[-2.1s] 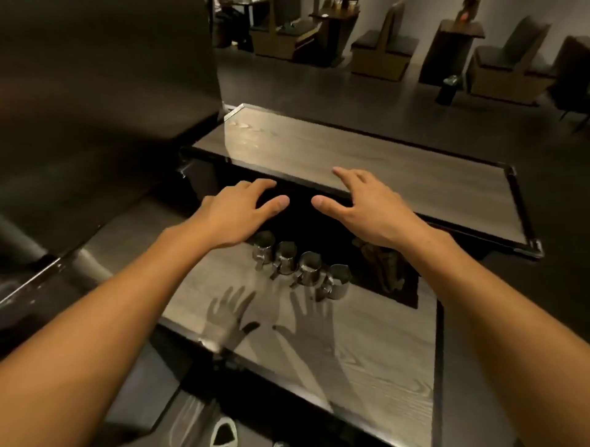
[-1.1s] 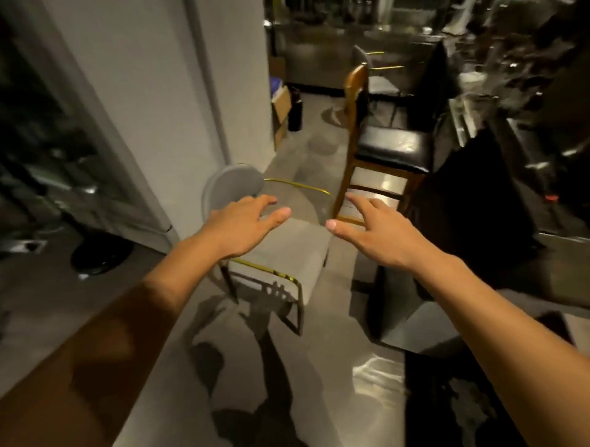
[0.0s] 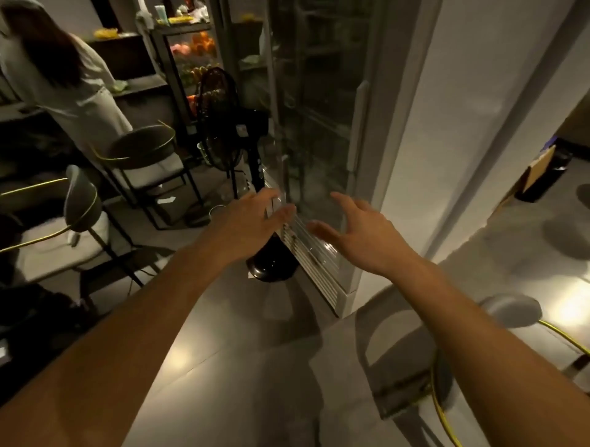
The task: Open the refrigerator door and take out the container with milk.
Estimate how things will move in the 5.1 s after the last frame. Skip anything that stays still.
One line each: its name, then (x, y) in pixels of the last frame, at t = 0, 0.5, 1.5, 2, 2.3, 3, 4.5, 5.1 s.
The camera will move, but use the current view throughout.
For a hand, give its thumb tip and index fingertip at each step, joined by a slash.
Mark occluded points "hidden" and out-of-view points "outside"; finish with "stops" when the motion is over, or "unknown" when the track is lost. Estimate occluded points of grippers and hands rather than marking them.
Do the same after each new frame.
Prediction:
sliding glass refrigerator door: (323, 120) (323, 120) (323, 120) (328, 21) (320, 24) (306, 8) outside outside
left hand: (295, 204)/(281, 191) (257, 116)/(263, 117) (346, 44)/(362, 28) (333, 21)/outside (330, 19)/outside (326, 10)/outside outside outside
right hand: (310, 220)/(330, 189) (260, 125)/(290, 119) (321, 57)/(358, 48) (321, 60)/(362, 67) (317, 55)/(360, 65) (300, 56)/(339, 64) outside outside

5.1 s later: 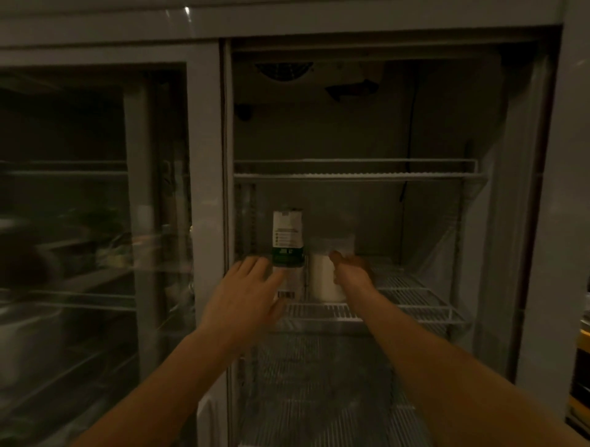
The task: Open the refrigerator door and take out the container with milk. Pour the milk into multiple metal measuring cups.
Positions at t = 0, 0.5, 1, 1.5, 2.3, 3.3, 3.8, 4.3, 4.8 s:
sliding glass refrigerator door: (97, 272) (97, 272) (97, 272) (194, 254) (323, 260) (546, 267) hidden hidden hidden
clear plastic milk jug: (329, 270) (334, 268) (357, 252) (399, 282) (554, 340) outside hidden hidden hidden
left hand: (289, 295)/(287, 267) (281, 324)/(282, 300) (265, 284)/(265, 234) (316, 287)/(321, 235) (482, 282)/(452, 228) outside unknown
right hand: (331, 251)/(332, 265) (349, 250)/(343, 259) (380, 244)/(379, 247) (438, 274)/(442, 281) outside outside unknown

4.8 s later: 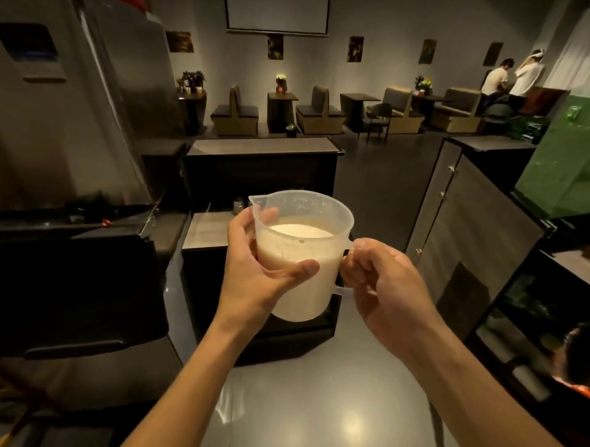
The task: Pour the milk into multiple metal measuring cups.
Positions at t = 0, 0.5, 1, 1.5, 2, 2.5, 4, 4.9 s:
clear plastic milk jug: (301, 256) (307, 185) (294, 172) (292, 166) (304, 173) (307, 174) (310, 193) (311, 183)
small steel measuring cup: (284, 203) (284, 203) (284, 203) (284, 203) (284, 203) (283, 203) (291, 193) (294, 195)
left hand: (321, 262)/(265, 200) (321, 186)/(286, 167) (302, 180)/(279, 163) (298, 176)/(280, 160) (281, 202)/(280, 204) (285, 204)/(280, 204) (288, 196)/(289, 196) (292, 198)/(292, 198)
right hand: (355, 251)/(371, 279) (333, 188)/(334, 200) (310, 176)/(313, 181) (303, 163)/(306, 178) (317, 176)/(317, 176) (320, 178)/(321, 175) (321, 190)/(324, 196) (321, 182)/(322, 182)

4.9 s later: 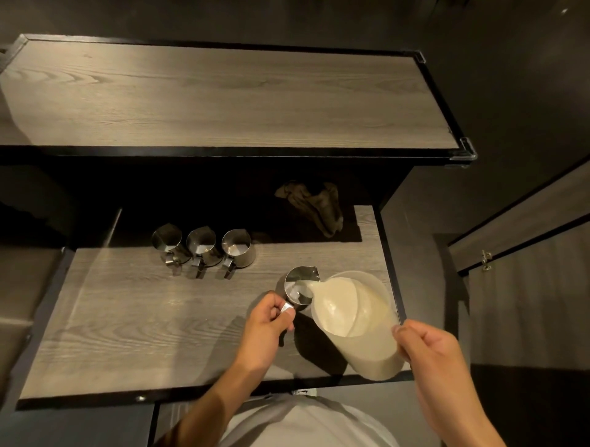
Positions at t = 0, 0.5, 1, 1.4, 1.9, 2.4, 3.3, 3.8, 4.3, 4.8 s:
clear plastic milk jug: (358, 323) (356, 332) (356, 341) (358, 345) (354, 339) (344, 310) (348, 267) (341, 247) (324, 253) (334, 271)
small steel measuring cup: (301, 286) (300, 293) (298, 300) (298, 305) (294, 298) (287, 261) (302, 251) (296, 269) stops
small steel measuring cup: (238, 248) (238, 248) (238, 248) (238, 248) (238, 248) (238, 248) (238, 248) (238, 248) (240, 246) (238, 262)
left hand: (291, 310)/(292, 315) (292, 315)/(293, 321) (292, 320)/(293, 326) (293, 323)/(294, 329) (293, 319)/(295, 324) (292, 293)/(294, 299) (302, 285)/(305, 282) (260, 281)/(254, 282) (241, 262)/(239, 264) (234, 284)/(240, 290)
right hand: (393, 321)/(400, 355) (387, 331)/(394, 365) (389, 341)/(402, 377) (391, 343)/(407, 381) (387, 341)/(402, 378) (377, 325)/(378, 352) (383, 295)/(388, 316) (382, 274)/(392, 296) (365, 274)/(373, 297) (371, 287)/(379, 313)

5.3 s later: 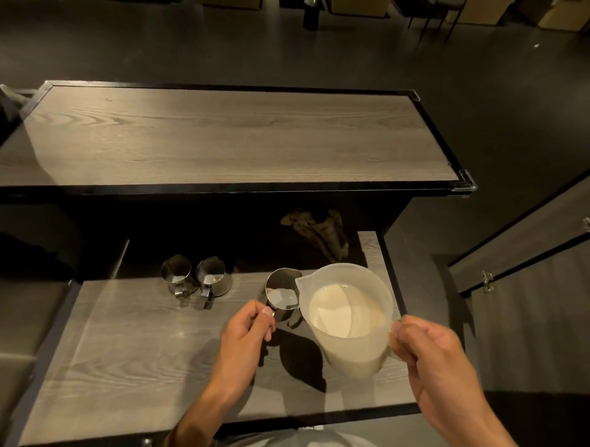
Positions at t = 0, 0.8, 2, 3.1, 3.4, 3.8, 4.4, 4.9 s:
clear plastic milk jug: (348, 317) (363, 327) (367, 357) (371, 371) (372, 371) (370, 369) (367, 361) (341, 335)
small steel measuring cup: (283, 290) (295, 304) (295, 328) (299, 335) (300, 333) (299, 332) (297, 326) (279, 310)
left hand: (266, 309)/(272, 331) (280, 318)/(288, 337) (280, 343)/(288, 360) (287, 355)/(291, 369) (283, 350)/(290, 369) (282, 350)/(289, 367) (282, 342)/(288, 360) (268, 328)/(275, 343)
right hand: (391, 322)/(401, 352) (400, 314)/(420, 352) (394, 339)/(420, 385) (395, 352)/(419, 396) (395, 355)/(415, 395) (391, 354)/(407, 393) (388, 342)/(403, 382) (374, 329)/(388, 363)

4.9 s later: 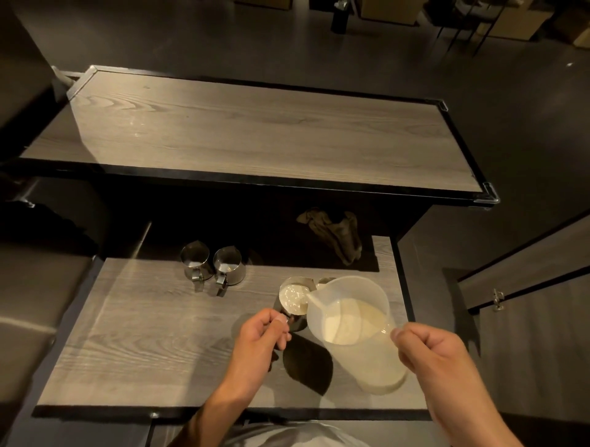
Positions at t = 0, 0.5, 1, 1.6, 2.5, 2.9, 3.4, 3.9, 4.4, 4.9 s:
clear plastic milk jug: (356, 330) (347, 298) (376, 280) (365, 287) (360, 296) (382, 321) (411, 351) (428, 370) (417, 380) (405, 380)
small steel measuring cup: (296, 300) (290, 281) (283, 289) (288, 290) stops
small steel measuring cup: (229, 265) (229, 265) (229, 265) (229, 265) (243, 273) (307, 292) (338, 306) (353, 319) (341, 328) (331, 329)
left hand: (282, 318)/(289, 333) (277, 298)/(286, 309) (278, 310)/(285, 317) (244, 300)/(242, 301) (233, 295)/(240, 293) (290, 311)/(296, 316) (321, 323)/(327, 330) (336, 333)/(341, 339) (324, 345)/(330, 351) (314, 344)/(320, 351)
right hand: (388, 328)/(401, 361) (381, 312)/(373, 322) (413, 302)/(427, 327) (405, 309)/(416, 329) (400, 316)/(410, 340) (425, 327)/(447, 364) (443, 346)/(467, 391) (453, 359)/(464, 396) (436, 366)/(455, 407) (421, 362)/(435, 397)

